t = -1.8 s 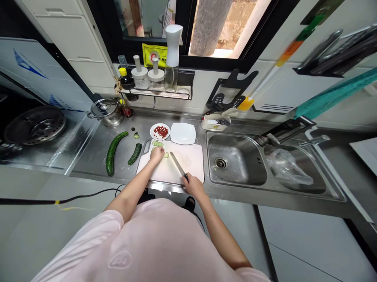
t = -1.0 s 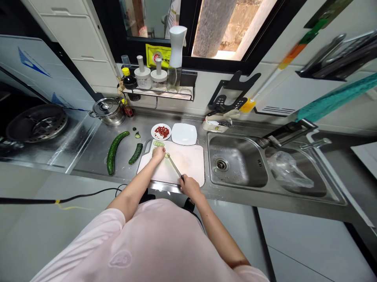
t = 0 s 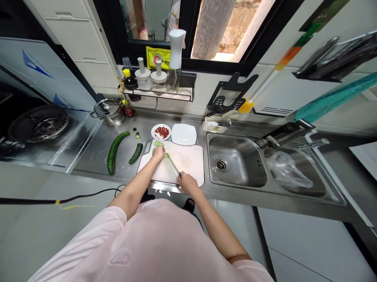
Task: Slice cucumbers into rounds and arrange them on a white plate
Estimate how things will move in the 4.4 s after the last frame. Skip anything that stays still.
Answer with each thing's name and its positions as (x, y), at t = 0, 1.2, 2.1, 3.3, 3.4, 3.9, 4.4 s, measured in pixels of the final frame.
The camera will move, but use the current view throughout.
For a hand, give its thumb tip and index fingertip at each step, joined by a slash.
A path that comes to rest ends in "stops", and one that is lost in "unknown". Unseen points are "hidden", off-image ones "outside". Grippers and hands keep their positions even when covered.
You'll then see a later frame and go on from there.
kitchen knife with black handle: (174, 165) (174, 165) (174, 166) (177, 171) (178, 170) (185, 165) (184, 165)
right hand: (180, 177)/(181, 177) (180, 176)/(181, 176) (180, 177)/(181, 177) (184, 183)/(185, 184) (184, 182)/(186, 184) (187, 178)/(189, 181) (186, 177)/(189, 181)

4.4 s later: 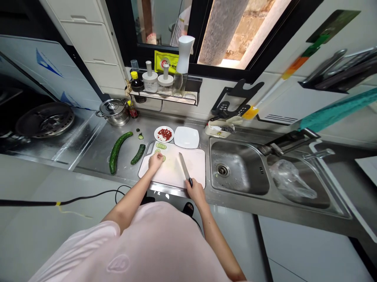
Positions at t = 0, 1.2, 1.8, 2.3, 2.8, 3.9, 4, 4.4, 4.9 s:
kitchen knife with black handle: (185, 168) (184, 168) (184, 168) (184, 167) (184, 168) (177, 169) stops
left hand: (162, 158)/(162, 156) (161, 151)/(161, 149) (164, 147)/(162, 147) (165, 146)/(167, 146) (169, 155)/(169, 153) stops
right hand: (187, 180)/(190, 184) (186, 181)/(189, 184) (187, 180)/(189, 184) (187, 180)/(189, 184) (187, 180)/(188, 183) (181, 180)/(183, 182) stops

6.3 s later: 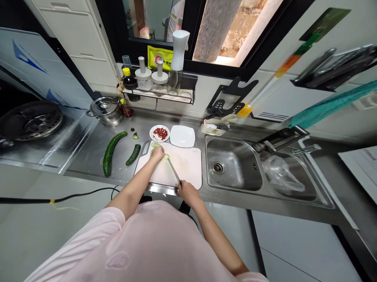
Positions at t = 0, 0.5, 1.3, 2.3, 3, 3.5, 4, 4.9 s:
kitchen knife with black handle: (174, 171) (173, 168) (173, 167) (175, 171) (175, 173) (178, 172) (183, 168) (182, 169)

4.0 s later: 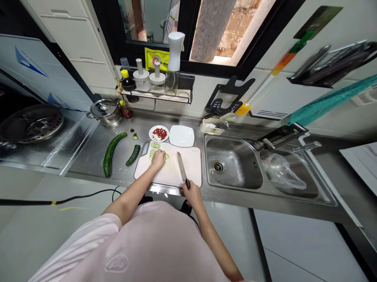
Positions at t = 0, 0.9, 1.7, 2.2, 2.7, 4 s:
round cucumber slice: (167, 157) (164, 159) (152, 159) (152, 158) hidden hidden
round cucumber slice: (158, 146) (158, 146) (158, 146) (158, 146) (158, 146) (167, 157)
left hand: (164, 156)/(166, 155) (164, 159)/(162, 159) (149, 160)/(149, 160) (149, 159)/(149, 160) (156, 149)/(157, 145) (166, 155)/(166, 154)

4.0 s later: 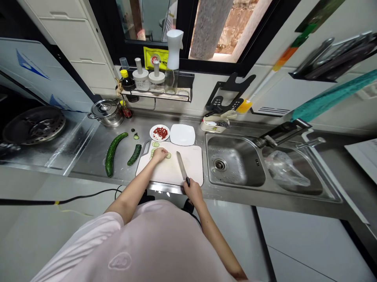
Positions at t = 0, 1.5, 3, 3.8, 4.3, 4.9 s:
kitchen knife with black handle: (182, 167) (175, 170) (174, 168) (176, 172) (175, 168) (174, 168)

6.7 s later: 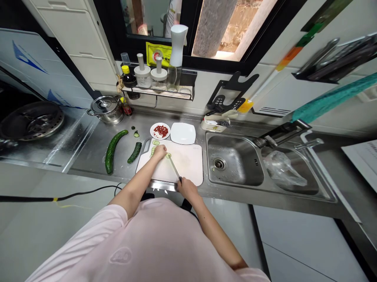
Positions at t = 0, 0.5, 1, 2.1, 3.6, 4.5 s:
kitchen knife with black handle: (176, 168) (177, 171) (177, 172) (183, 164) stops
round cucumber slice: (168, 156) (168, 156) (168, 156) (166, 157) hidden (151, 159)
round cucumber slice: (157, 143) (157, 143) (157, 143) (157, 143) (157, 142) (169, 154)
left hand: (166, 153)/(166, 151) (166, 153)/(166, 151) (166, 153)/(167, 151) (163, 158)/(163, 157) (156, 145)/(156, 142) (167, 154)/(168, 153)

